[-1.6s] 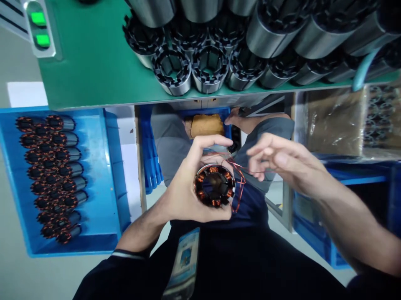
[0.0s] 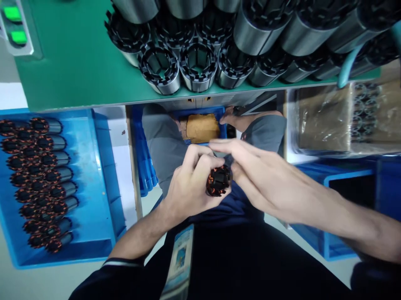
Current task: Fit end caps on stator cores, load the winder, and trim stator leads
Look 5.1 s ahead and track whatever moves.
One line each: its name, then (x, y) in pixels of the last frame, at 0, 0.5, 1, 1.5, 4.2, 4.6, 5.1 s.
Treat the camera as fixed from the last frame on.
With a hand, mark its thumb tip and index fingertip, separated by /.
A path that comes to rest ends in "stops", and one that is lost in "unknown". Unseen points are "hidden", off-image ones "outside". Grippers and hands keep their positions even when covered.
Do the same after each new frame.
copper-wound stator with wire leads: (217, 180) (216, 202) (225, 190) (226, 187) (93, 46) stops
copper-wound stator with wire leads: hidden hidden hidden hidden hidden (9, 77) (169, 166)
left hand: (225, 180)/(222, 166) (251, 233)/(232, 177) (225, 241)/(224, 179) (225, 197)/(238, 184) unknown
right hand: (239, 175)/(215, 156) (243, 195)/(257, 205) (242, 179)/(254, 192) (259, 190)/(247, 193) unknown

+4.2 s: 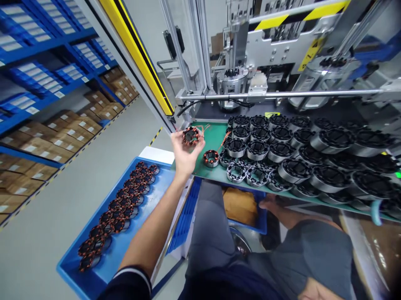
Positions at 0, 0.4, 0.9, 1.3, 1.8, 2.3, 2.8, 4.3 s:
copper-wound stator with wire leads: (191, 137) (205, 167) (232, 227) (222, 210) (247, 227) (251, 232) (247, 248) (251, 256)

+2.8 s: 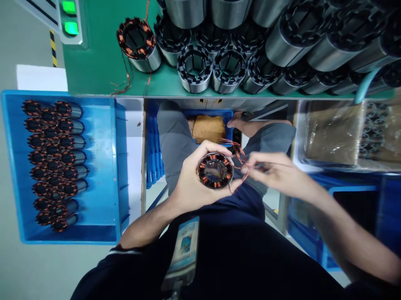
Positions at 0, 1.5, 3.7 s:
copper-wound stator with wire leads: (215, 170) (220, 178) hidden
left hand: (245, 192)/(231, 158) (245, 188)/(235, 163) (252, 199)/(266, 197)
right hand: (236, 174)/(248, 177) (283, 193)/(269, 179) (287, 206)/(270, 201)

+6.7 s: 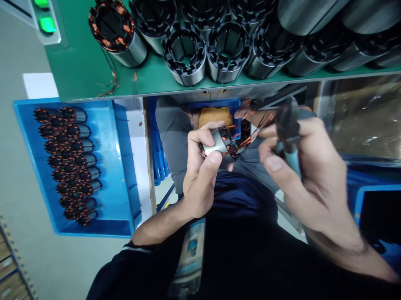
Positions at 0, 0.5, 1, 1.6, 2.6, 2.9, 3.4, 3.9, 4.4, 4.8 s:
copper-wound stator with wire leads: (219, 146) (208, 145) (210, 148) (202, 134) (215, 160) (206, 156) (211, 156) (219, 136) (213, 138) (221, 154)
wire cutters with light blue handles: (289, 137) (253, 171) (253, 172) (218, 135) (249, 161) (255, 170) (247, 168) (233, 136) (239, 133) (254, 158)
left hand: (220, 149)/(213, 147) (215, 158)/(207, 147) (220, 164)/(211, 150) (207, 130)/(203, 132) (209, 168)/(218, 139) (203, 161)/(210, 140) (215, 167)/(214, 140) (220, 129)/(219, 132) (208, 124)/(209, 127) (216, 142)/(220, 141)
right hand: (256, 163)/(259, 143) (242, 181)/(227, 162) (243, 182)/(231, 163) (214, 134)/(220, 146) (227, 180)/(232, 175) (247, 175)/(231, 155) (243, 171)/(228, 152) (223, 141)/(228, 142) (237, 141)/(225, 125) (246, 157)/(232, 132)

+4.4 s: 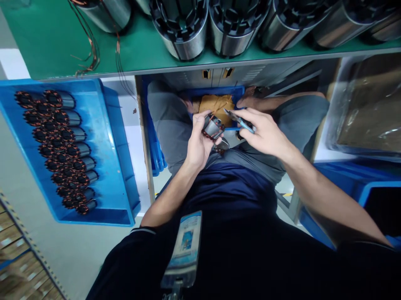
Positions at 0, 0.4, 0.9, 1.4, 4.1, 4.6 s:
copper-wound stator with wire leads: (105, 13) (105, 13) (105, 13) (105, 13) (105, 13) outside
copper-wound stator with wire leads: (212, 127) (225, 147) (231, 157) (224, 145) (84, 178) (91, 191)
wire cutters with light blue handles: (241, 122) (259, 151) (257, 152) (242, 141) hidden (235, 156)
left hand: (207, 111)/(209, 115) (217, 132)/(222, 131) (220, 141)/(228, 146) (218, 132)/(220, 135) (86, 180)/(44, 180) (127, 20)/outside
right hand: (239, 131)/(226, 114) (249, 150)/(235, 121) (251, 155)/(230, 130) (242, 147)/(223, 129) unknown

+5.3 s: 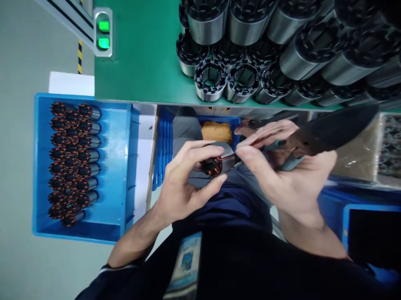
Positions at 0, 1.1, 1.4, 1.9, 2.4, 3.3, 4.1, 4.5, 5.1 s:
copper-wound stator with wire leads: (217, 161) (211, 151) (214, 153) (206, 140) (206, 138) (215, 159) (217, 163) stops
wire cutters with light blue handles: (310, 140) (244, 174) (247, 175) (220, 143) (222, 135) (267, 147) (248, 177) (242, 170) (242, 171)
left hand: (225, 183)/(224, 152) (220, 170)/(207, 161) (225, 171)/(213, 163) (211, 139)/(207, 139) (211, 139)/(208, 135) (224, 168)/(220, 144) (225, 178)/(222, 147) (213, 161)/(219, 147) (216, 164)/(212, 150)
right hand: (234, 144)/(239, 153) (239, 183)/(224, 164) (240, 180)/(231, 171) (218, 141)/(222, 153) (214, 133)/(217, 142) (233, 157)/(231, 159) (246, 180)/(230, 161) (241, 175)/(224, 151) (242, 175)/(224, 155)

